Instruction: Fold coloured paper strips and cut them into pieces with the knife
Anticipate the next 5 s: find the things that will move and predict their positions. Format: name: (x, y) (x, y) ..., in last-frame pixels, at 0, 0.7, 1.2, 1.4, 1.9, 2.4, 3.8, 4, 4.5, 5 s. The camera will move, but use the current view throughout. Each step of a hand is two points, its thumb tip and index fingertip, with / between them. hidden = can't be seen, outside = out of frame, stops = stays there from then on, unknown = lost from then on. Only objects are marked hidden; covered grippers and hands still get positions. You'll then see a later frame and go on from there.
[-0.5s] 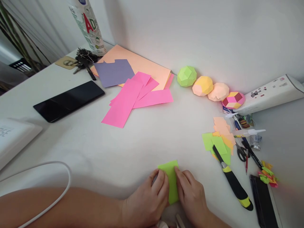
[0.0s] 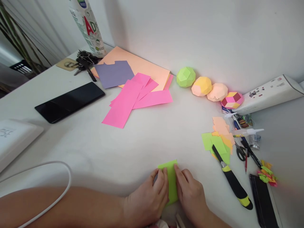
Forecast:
folded lime green paper: (170, 181) (171, 184) (170, 188) (172, 185) (172, 182) (175, 184) (176, 187) (174, 187) (173, 183) (179, 174)
left hand: (166, 197)/(170, 183) (167, 192)/(171, 178) (169, 182)/(174, 170) (173, 195)/(177, 171) (174, 202)/(179, 171) (173, 205)/(179, 175) (173, 214)/(181, 179) (171, 211)/(180, 178) (175, 213)/(178, 180) (177, 176)/(169, 177)
right hand: (181, 177)/(175, 166) (181, 177)/(174, 165) (179, 177)/(175, 164) (176, 179)/(174, 165) (173, 184)/(174, 170) (192, 190)/(190, 174) (195, 197)/(194, 201) (185, 201)/(185, 200) (182, 196)/(183, 199) (187, 176)/(186, 180)

